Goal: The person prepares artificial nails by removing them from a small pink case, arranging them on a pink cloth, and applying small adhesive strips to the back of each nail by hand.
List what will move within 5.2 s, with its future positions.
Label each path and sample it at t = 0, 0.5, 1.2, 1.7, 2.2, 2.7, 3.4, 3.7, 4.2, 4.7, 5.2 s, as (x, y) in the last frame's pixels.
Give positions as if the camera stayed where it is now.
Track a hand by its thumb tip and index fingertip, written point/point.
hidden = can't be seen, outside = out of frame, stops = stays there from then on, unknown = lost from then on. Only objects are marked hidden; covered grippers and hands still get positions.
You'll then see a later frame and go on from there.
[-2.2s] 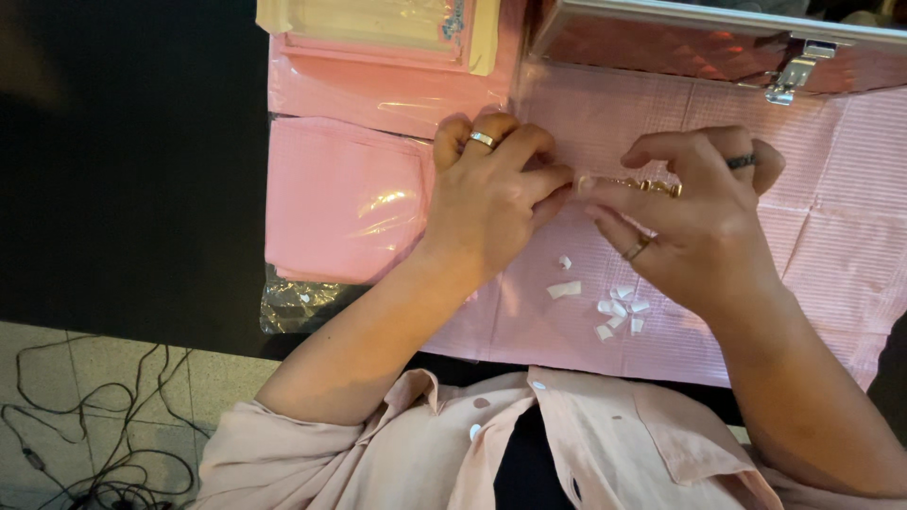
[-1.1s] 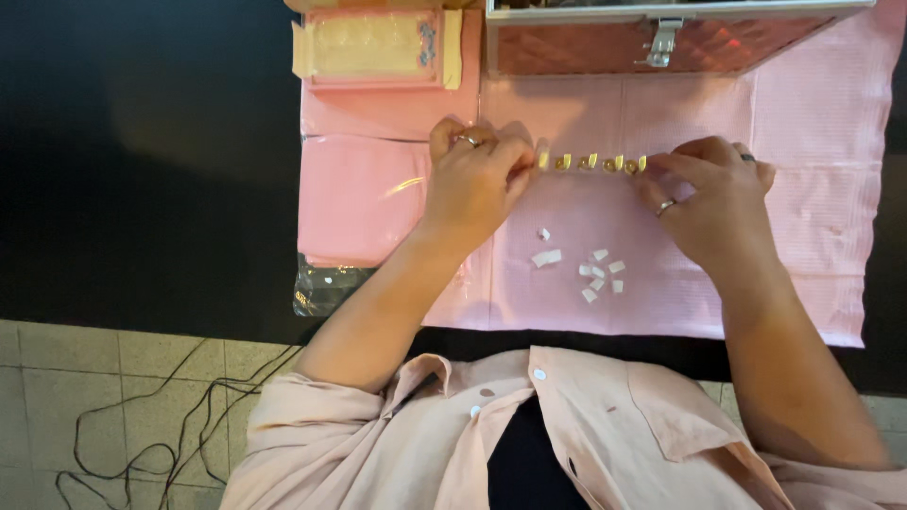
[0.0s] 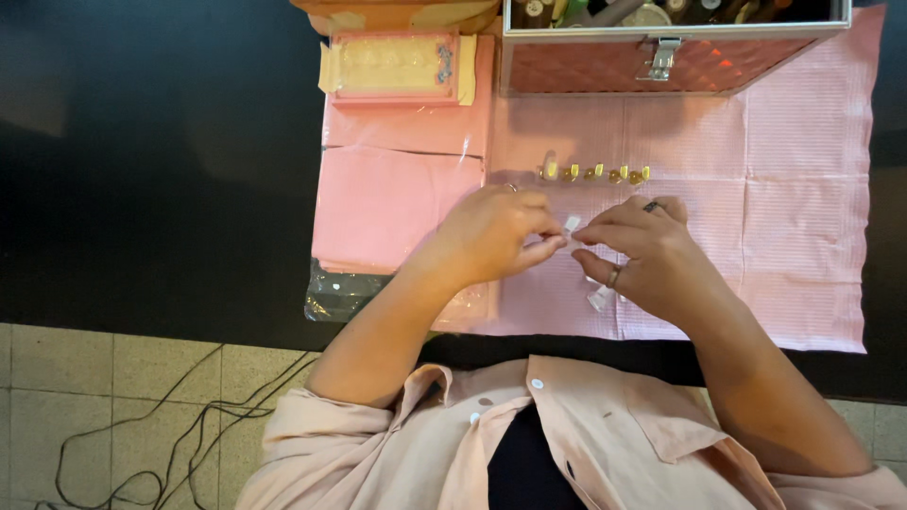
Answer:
translucent artificial nail: (571, 241) (596, 226) (593, 233) (597, 236) stops
left hand: (556, 245)/(549, 240) (584, 215)/(575, 202) (593, 227)/(601, 218) (598, 229)/(600, 220) (599, 226)/(594, 226) (596, 221)/(603, 220) (597, 224)/(597, 225) (593, 229)/(595, 234) (594, 224)/(604, 223) (598, 226)/(603, 218) (594, 235)/(596, 238)
right hand: (572, 252)/(583, 244) (597, 234)/(595, 209) (597, 248)/(591, 225) (596, 253)/(594, 227) (594, 251)/(590, 224) (596, 245)/(591, 218) (595, 248)/(593, 221) (600, 249)/(594, 224) (594, 246)/(593, 219) (595, 242)/(594, 220) (603, 242)/(596, 223)

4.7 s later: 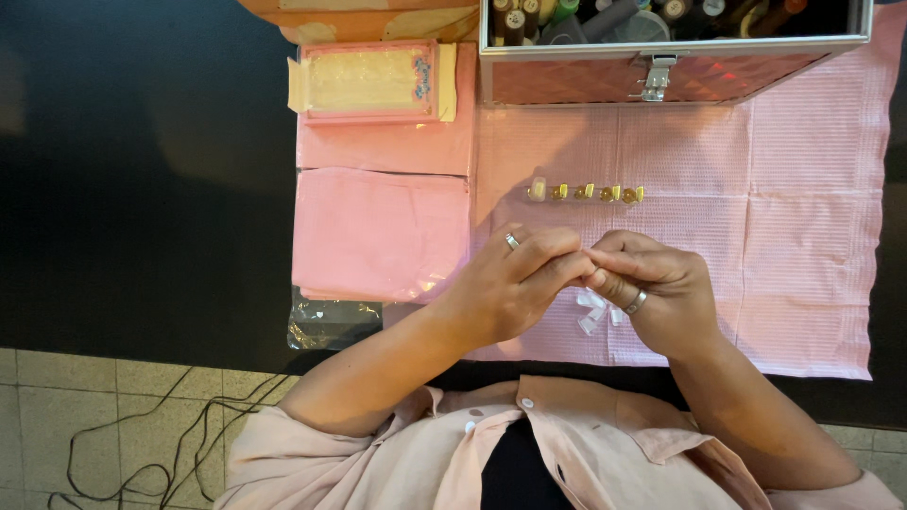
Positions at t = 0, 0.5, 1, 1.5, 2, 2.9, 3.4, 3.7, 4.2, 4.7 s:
translucent artificial nail: (590, 266) (590, 274) (588, 272) (578, 271) (579, 269) (569, 272) (585, 263) (649, 242) (572, 193) (563, 194)
left hand: (583, 274)/(590, 264) (579, 283)/(581, 286) (582, 300)/(585, 269) (563, 276)/(567, 270) (565, 272)/(570, 270) (555, 265)/(559, 266) (552, 266)/(549, 269) (532, 258)/(526, 255) (516, 211)/(501, 194) (521, 189)/(516, 184)
right hand: (584, 278)/(582, 256) (592, 280)/(584, 259) (589, 278)/(587, 254) (577, 284)/(576, 258) (578, 281)/(575, 255) (564, 296)/(570, 255) (576, 278)/(586, 245) (634, 265)/(651, 226) (569, 211)/(572, 187) (566, 199)/(560, 182)

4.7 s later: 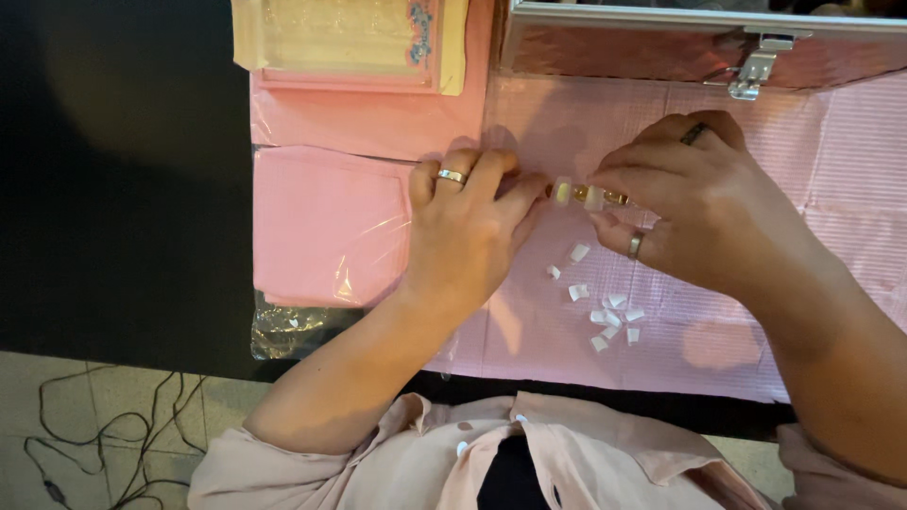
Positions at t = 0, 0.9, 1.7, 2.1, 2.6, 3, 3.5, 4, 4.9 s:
left hand: (543, 190)/(538, 183) (543, 190)/(537, 183) (571, 240)/(571, 214) (565, 243)/(573, 188) (546, 239)/(573, 188) (561, 248)/(573, 189) (561, 250)/(573, 191) (556, 251)/(573, 189) (551, 245)/(570, 190)
right hand: (597, 204)/(592, 184) (614, 192)/(587, 185) (593, 206)/(592, 184) (597, 209)/(593, 186) (595, 200)/(595, 187) (596, 201)/(598, 191) (595, 205)/(598, 186) (589, 210)/(613, 203) (598, 209)/(607, 218)

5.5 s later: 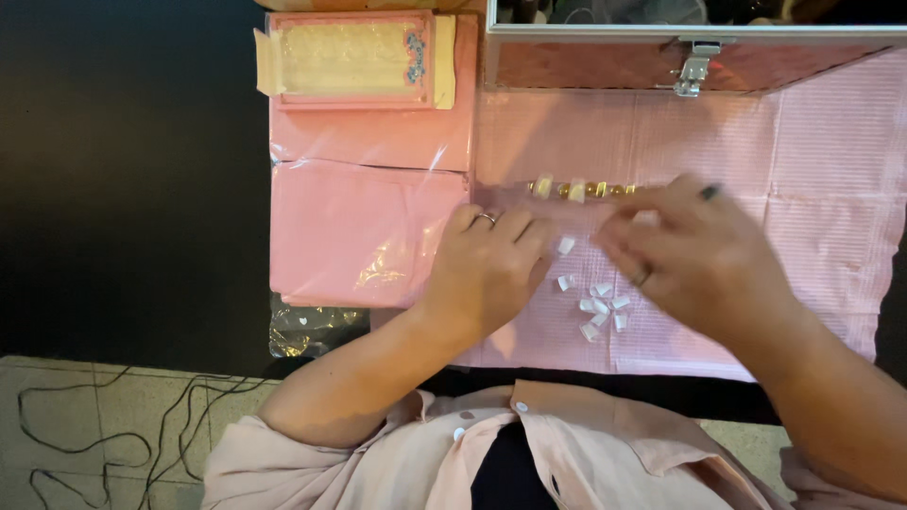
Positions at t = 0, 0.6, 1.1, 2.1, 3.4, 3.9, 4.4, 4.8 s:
translucent artificial nail: (565, 245) (594, 258) (622, 272) (600, 288) (605, 288) (605, 290) (590, 282) (592, 279)
left hand: (546, 236)/(536, 237) (538, 249)/(556, 234) (552, 266)/(552, 290) (592, 294)/(602, 286) (596, 293)/(600, 288) (594, 303)/(595, 300) (579, 290)/(585, 276) (575, 287)/(581, 274)
right hand: (603, 233)/(611, 240) (579, 257)/(579, 243) (639, 269)/(608, 257) (603, 285)/(596, 269) (603, 286)/(594, 269) (613, 282)/(598, 269) (584, 283)/(581, 266) (586, 280)/(575, 280)

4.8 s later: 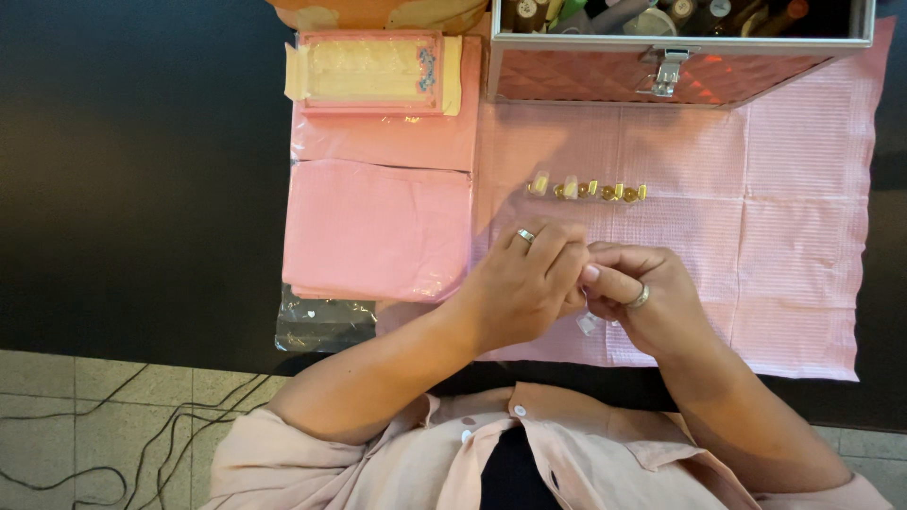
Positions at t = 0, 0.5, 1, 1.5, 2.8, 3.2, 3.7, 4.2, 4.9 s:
translucent artificial nail: (587, 264) (613, 260) (600, 253) (587, 256) (590, 181) stops
left hand: (571, 267)/(577, 256) (558, 273)/(555, 270) (578, 272)/(579, 266) (572, 276)/(569, 275) (523, 189)/(527, 177) (522, 191)/(525, 178) (520, 193)/(525, 181) (538, 226)/(553, 218) (588, 289)/(601, 285)
right hand: (581, 270)/(571, 271) (624, 245)/(607, 241) (610, 247)/(608, 231) (583, 287)/(594, 239) (580, 193)/(592, 176) (584, 198)/(594, 179) (573, 284)/(574, 277) (592, 309)/(594, 297) (616, 291)/(599, 290)

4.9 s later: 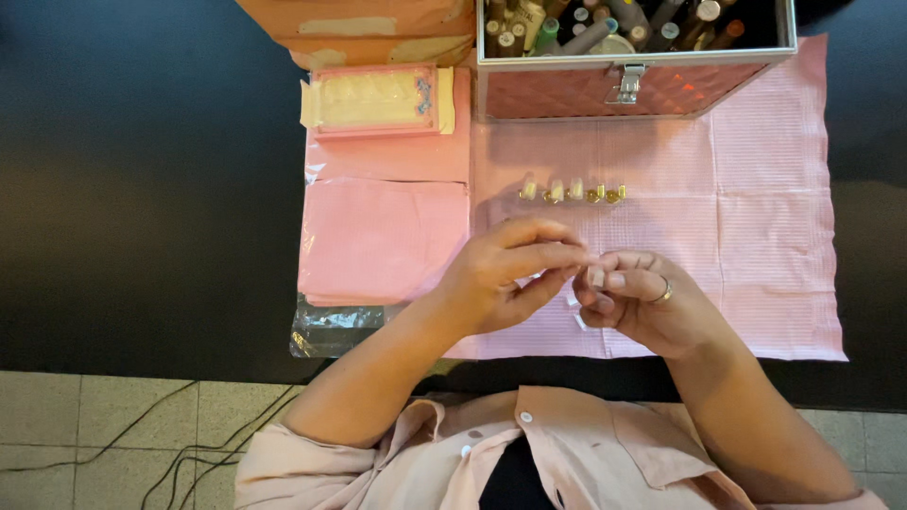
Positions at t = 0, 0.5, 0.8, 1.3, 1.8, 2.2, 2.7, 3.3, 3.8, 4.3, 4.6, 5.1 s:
translucent artificial nail: (595, 276) (589, 269) (589, 262) (586, 263) (593, 262) (589, 263) (590, 262) (586, 255) (592, 258) (610, 239) (613, 192) (603, 188)
left hand: (579, 267)/(590, 261) (578, 276)/(584, 267) (577, 267)/(585, 258) (574, 262)/(584, 255) (587, 265)/(591, 259) (587, 266)/(589, 258) (580, 265)/(580, 256) (574, 261)/(574, 253) (576, 262)/(576, 270) (568, 246)/(574, 242) (510, 193)/(514, 185) (517, 196)/(515, 190)
right hand: (608, 280)/(593, 281) (593, 276)/(581, 273) (589, 271)/(584, 265) (582, 275)/(579, 263) (591, 271)/(586, 265) (589, 274)/(582, 266) (594, 268)/(587, 262) (596, 258)/(587, 253) (591, 277)/(599, 244) (606, 266)/(614, 228) (612, 203)/(619, 179) (600, 200)/(607, 178)

